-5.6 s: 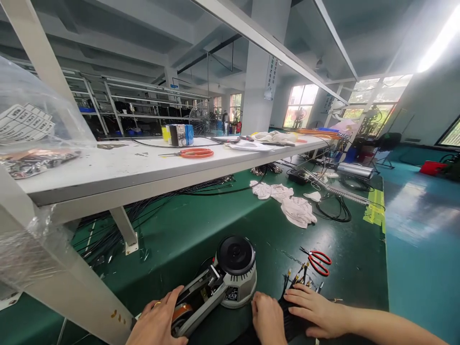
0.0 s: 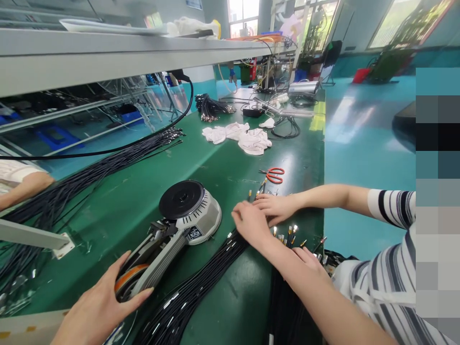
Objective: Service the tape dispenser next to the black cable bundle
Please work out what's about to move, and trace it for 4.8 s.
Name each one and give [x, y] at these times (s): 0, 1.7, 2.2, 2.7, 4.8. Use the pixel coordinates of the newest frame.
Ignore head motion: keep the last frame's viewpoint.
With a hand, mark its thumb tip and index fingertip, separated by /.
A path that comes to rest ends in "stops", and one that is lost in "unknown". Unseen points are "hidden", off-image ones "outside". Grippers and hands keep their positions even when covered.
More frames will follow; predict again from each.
red-handled scissors: [272, 175] [189, 252] [188, 247] [184, 244] [188, 244]
right hand: [236, 211]/[236, 215] [183, 255]/[183, 263] [177, 249]/[178, 258] [176, 248]/[179, 253] [176, 252]/[179, 256]

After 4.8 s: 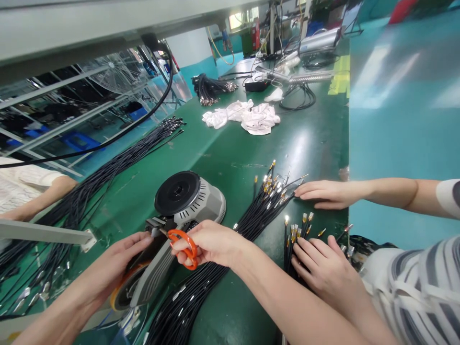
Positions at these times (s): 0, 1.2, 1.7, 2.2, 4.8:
right hand: [169, 254]/[172, 258] [167, 253]/[173, 256] [167, 252]/[174, 259] [170, 248]/[175, 253] [312, 234]/[311, 220]

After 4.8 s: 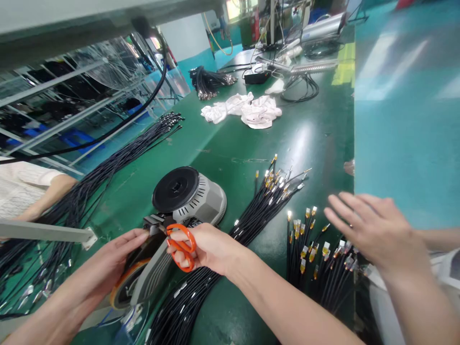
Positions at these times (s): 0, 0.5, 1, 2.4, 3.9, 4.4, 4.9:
red-handled scissors: [179, 244] [178, 239] [178, 240] [173, 238] [181, 218] [200, 199] [238, 171]
right hand: [318, 230]/[317, 216] [174, 233]/[171, 249] [174, 230]/[170, 249] [179, 240]/[184, 239] [189, 218]/[184, 218] [200, 198]/[208, 195] [242, 172]/[246, 173]

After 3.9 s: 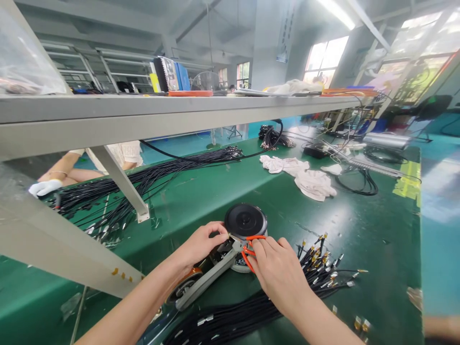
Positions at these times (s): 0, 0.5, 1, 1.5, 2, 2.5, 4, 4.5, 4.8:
red-handled scissors: [250, 249] [267, 241] [288, 227] [292, 231] stops
clear plastic tape dispenser cover: [157, 327] [157, 327] [157, 327] [157, 327] [157, 327] [157, 327] hidden hidden [100, 312]
right hand: [255, 253]/[252, 251] [269, 241]/[271, 239] [293, 231]/[293, 232] [232, 232]/[232, 239] [237, 229]/[236, 238] [237, 231]/[238, 234] [236, 302]/[227, 302] [245, 316]/[240, 319] unknown

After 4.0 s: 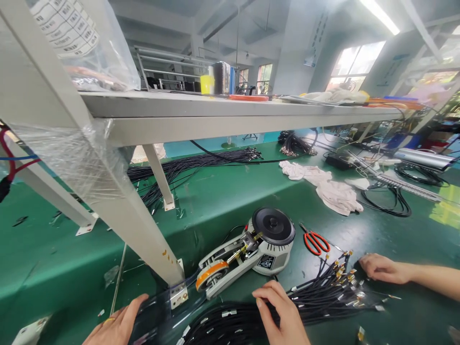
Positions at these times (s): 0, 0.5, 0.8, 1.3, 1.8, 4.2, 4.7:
clear plastic tape dispenser cover: hidden hidden [161, 283] [240, 246] [249, 240] [238, 250] [238, 250]
right hand: [262, 300]/[252, 299] [270, 316]/[263, 317] unknown

